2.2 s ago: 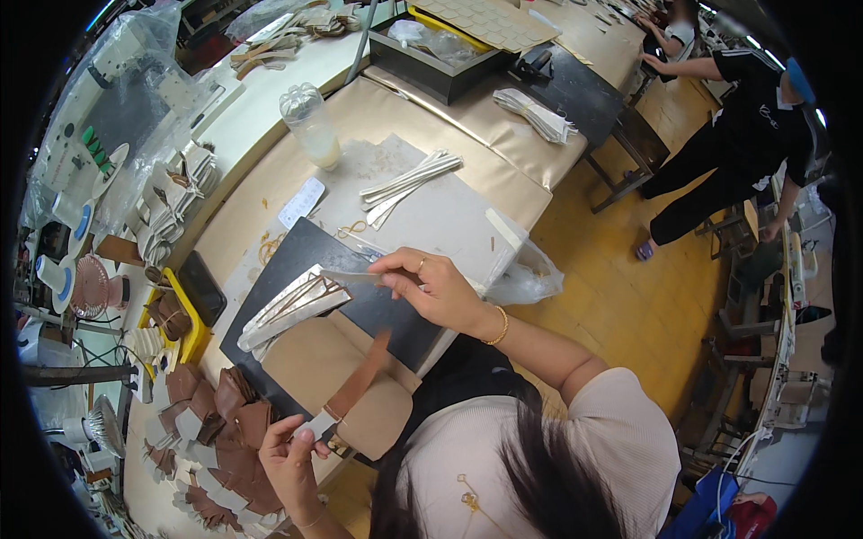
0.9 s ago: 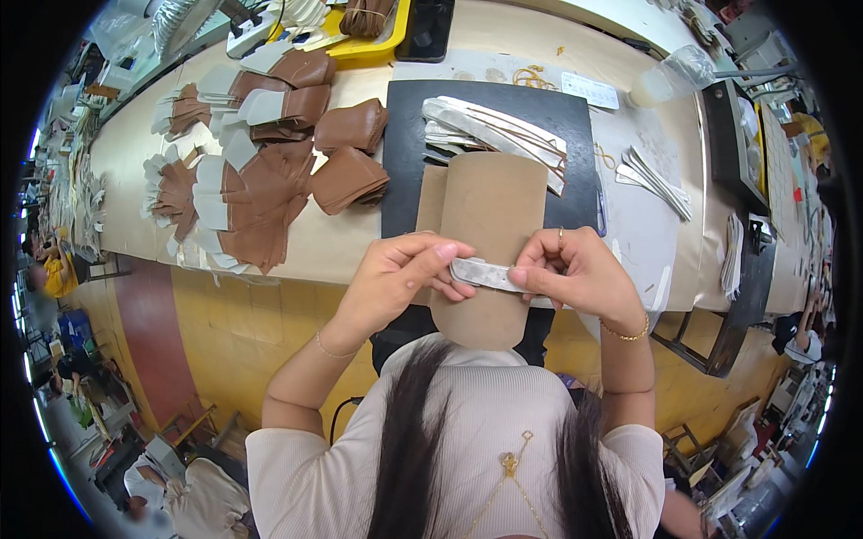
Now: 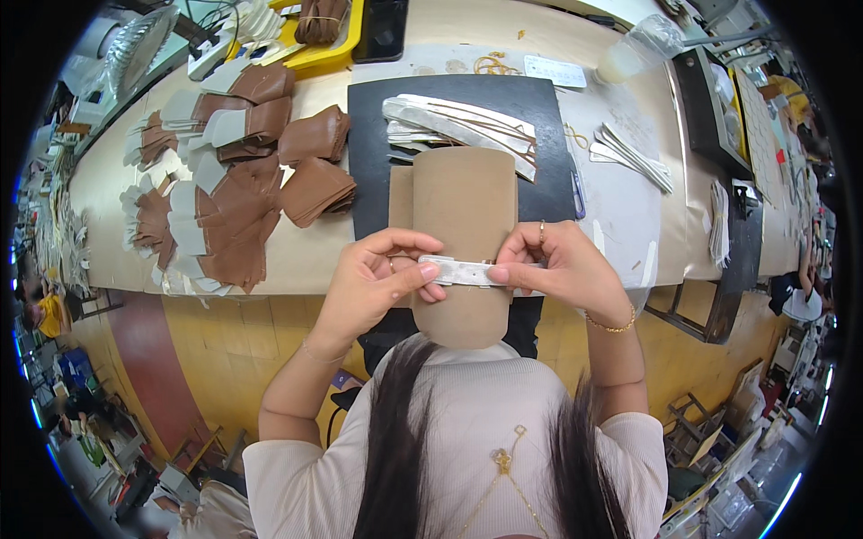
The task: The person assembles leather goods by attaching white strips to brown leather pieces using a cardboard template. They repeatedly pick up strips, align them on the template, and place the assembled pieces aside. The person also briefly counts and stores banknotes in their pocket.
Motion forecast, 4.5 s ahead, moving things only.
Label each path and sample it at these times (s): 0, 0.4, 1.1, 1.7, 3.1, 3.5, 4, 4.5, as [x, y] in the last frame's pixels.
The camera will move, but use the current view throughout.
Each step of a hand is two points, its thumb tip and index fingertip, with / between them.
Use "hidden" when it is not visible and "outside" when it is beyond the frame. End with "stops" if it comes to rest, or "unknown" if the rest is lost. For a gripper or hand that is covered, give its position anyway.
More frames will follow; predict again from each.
white backing strip: [467, 274] [442, 274] [461, 255] [470, 256] [489, 239] [489, 242] [483, 246] [472, 258]
left hand: [434, 268]/[434, 245] [407, 270]/[392, 241] [413, 252]/[402, 215] [416, 256]/[407, 211] [58, 202]/[36, 203] [54, 200]/[33, 199] [221, 284]/[241, 218] [377, 232]/[406, 247]
right hand: [494, 272]/[504, 274] [487, 280]/[502, 277] [505, 260]/[517, 250] [516, 255]/[515, 248] [530, 236]/[543, 236] [530, 238]/[543, 238] [526, 244]/[539, 245] [517, 255]/[530, 254]

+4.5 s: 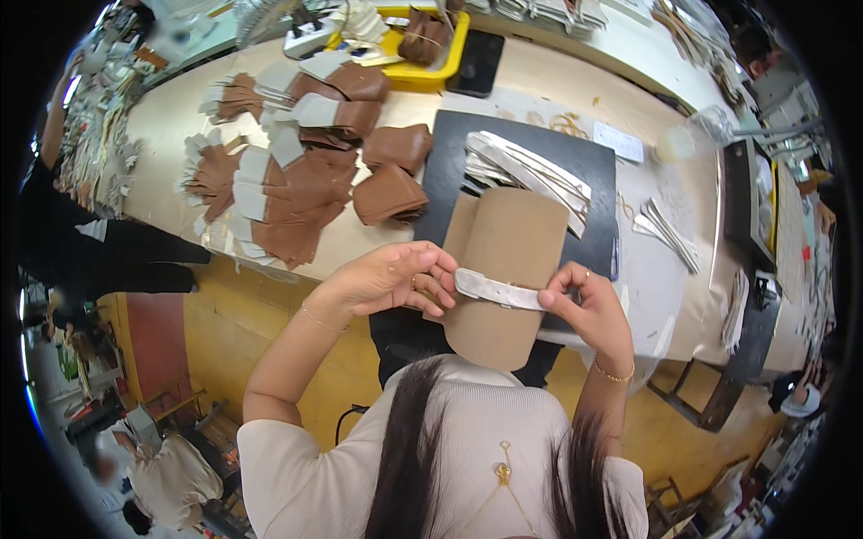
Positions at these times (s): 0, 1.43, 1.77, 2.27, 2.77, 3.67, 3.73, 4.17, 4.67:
brown leather strip with grey tip: [504, 302] [490, 294] [490, 292] [488, 294] [491, 294] [495, 295] [498, 292] [547, 181] hidden
white backing strip: [503, 292] [487, 302] [488, 302] [486, 303] [530, 293] [492, 301] [494, 299] [549, 174] hidden
left hand: [430, 248]/[449, 268] [440, 283]/[434, 284] [443, 281]/[438, 280] [439, 280]/[434, 278] [431, 270]/[426, 279] [450, 271]/[448, 269] [461, 274]/[463, 264] [524, 153]/[522, 148] [264, 145]/[267, 139]
right hand: [543, 298]/[554, 300] [535, 308]/[545, 311] [530, 300]/[534, 300] [542, 289]/[545, 289] [463, 335]/[481, 275] [589, 288]/[582, 252] [618, 266]/[616, 244] [655, 213]/[658, 209] [678, 210]/[678, 199]

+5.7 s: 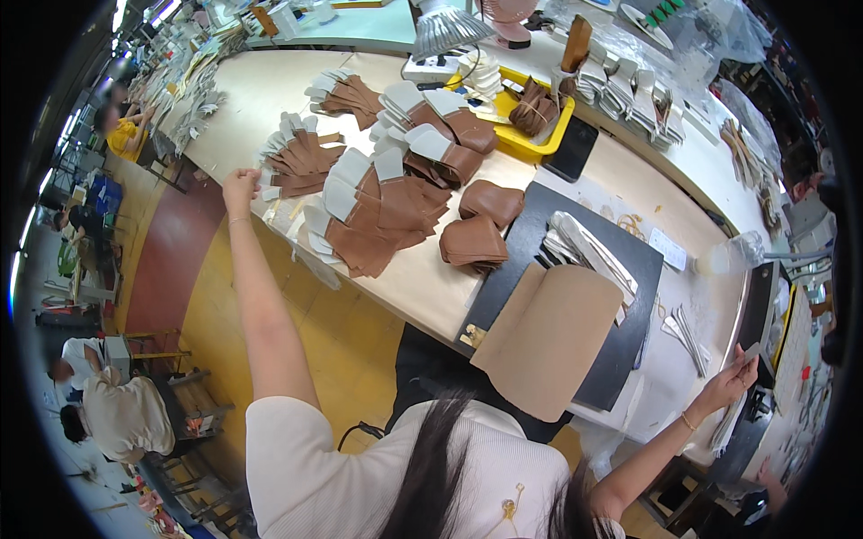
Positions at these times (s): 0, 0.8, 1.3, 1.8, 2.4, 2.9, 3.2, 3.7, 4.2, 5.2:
brown leather strip with grey tip: hidden [588, 395] [553, 382] [552, 380] [555, 375] [558, 371] [552, 368] [542, 366] stops
white backing strip: [743, 361] [717, 373] [551, 368] [550, 369] [551, 372] [547, 373] [552, 373] [546, 373] [541, 371] [533, 371]
left hand: [257, 172]/[257, 171] [547, 346]/[550, 341] [536, 324]/[539, 347] [535, 356]/[543, 349] [533, 354]/[537, 348] [526, 351]/[531, 343] [497, 333]/[502, 315] [494, 331]/[494, 310] [486, 331]/[482, 306] [490, 334]/[479, 306]
right hand: [742, 358]/[751, 352] [718, 382]/[717, 382] [567, 376]/[572, 382] [565, 373]/[568, 381] [567, 378]/[570, 382] [560, 385]/[577, 387] [588, 400]/[591, 401] [582, 392]/[587, 395] [581, 390]/[592, 398] [578, 380]/[577, 387]

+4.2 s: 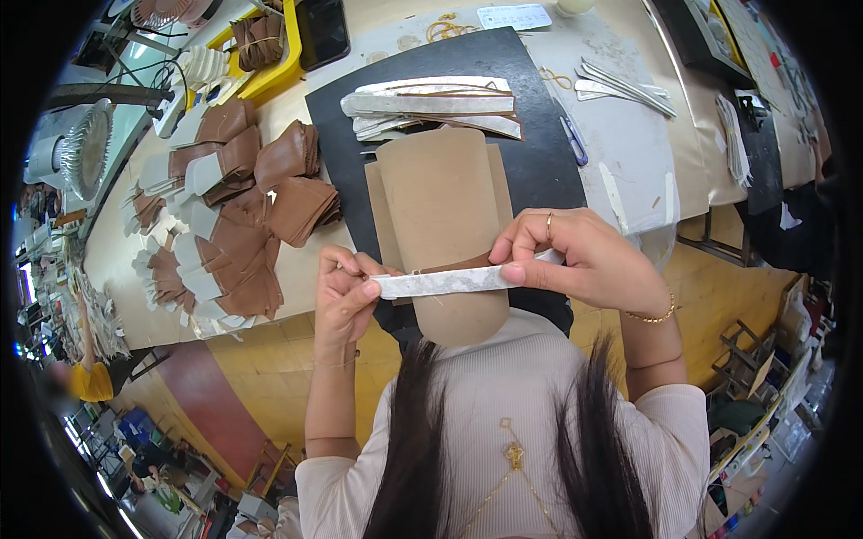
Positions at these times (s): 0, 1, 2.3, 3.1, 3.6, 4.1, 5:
brown leather strip with grey tip: [453, 265] [450, 269] [446, 269] [452, 260] [456, 255] [526, 170] hidden
white backing strip: [452, 282] [453, 280] [450, 280] [503, 239] [457, 266] [527, 161] hidden
left hand: [373, 283]/[350, 264] [383, 279]/[351, 263] [382, 279]/[354, 267] [392, 281]/[356, 256] [398, 272]/[369, 240] [405, 131]/[412, 110] [177, 307]/[180, 313]
right hand: [507, 277]/[535, 269] [504, 256]/[518, 256] [500, 241]/[498, 237] [440, 359]/[408, 280] [539, 278]/[512, 213] [615, 71]/[616, 64] [623, 71]/[616, 51]

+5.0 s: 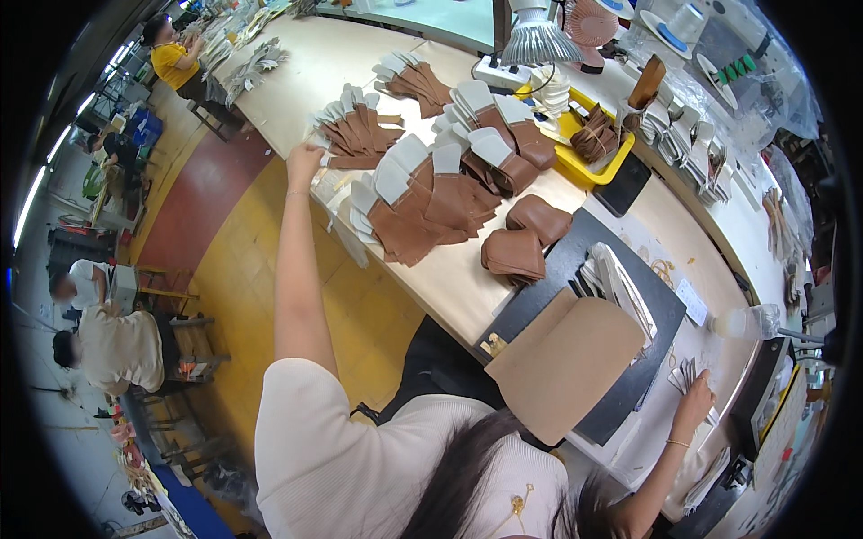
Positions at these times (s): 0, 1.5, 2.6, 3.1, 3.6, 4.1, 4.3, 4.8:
white backing strip: hidden [683, 430] [571, 390] [563, 387] stops
left hand: [325, 148]/[317, 152] [311, 122]/[310, 123] [551, 357]/[554, 362] [548, 371]/[559, 365] [551, 374]/[558, 367] [546, 366]/[550, 360] [545, 366]/[548, 356] [536, 356]/[540, 333]
right hand: [698, 384]/[707, 370] [700, 408]/[700, 410] [594, 414]/[595, 417] [578, 392]/[577, 403] [575, 395]/[576, 404] [581, 399]/[582, 406] [579, 399]/[585, 408] [577, 409]/[586, 420]

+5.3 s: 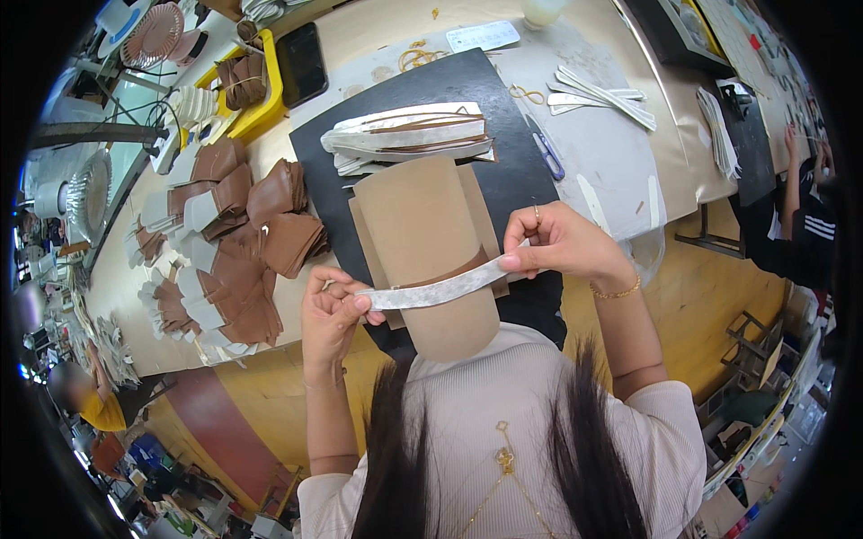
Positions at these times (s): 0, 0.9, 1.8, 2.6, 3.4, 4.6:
brown leather strip with grey tip: [448, 274] [438, 277] [430, 280] hidden [504, 224] hidden
white backing strip: [442, 290] [440, 289] [434, 290] [400, 305] [503, 206] hidden
left hand: [364, 297]/[345, 276] [376, 296]/[348, 276] [372, 297]/[348, 277] [377, 306]/[348, 287] [398, 206]/[398, 178] [146, 211]/[141, 218]
right hand: [504, 265]/[516, 261] [496, 259]/[508, 257] [481, 255]/[480, 255] [443, 368]/[410, 298] [602, 99]/[603, 88] [633, 124]/[635, 129]

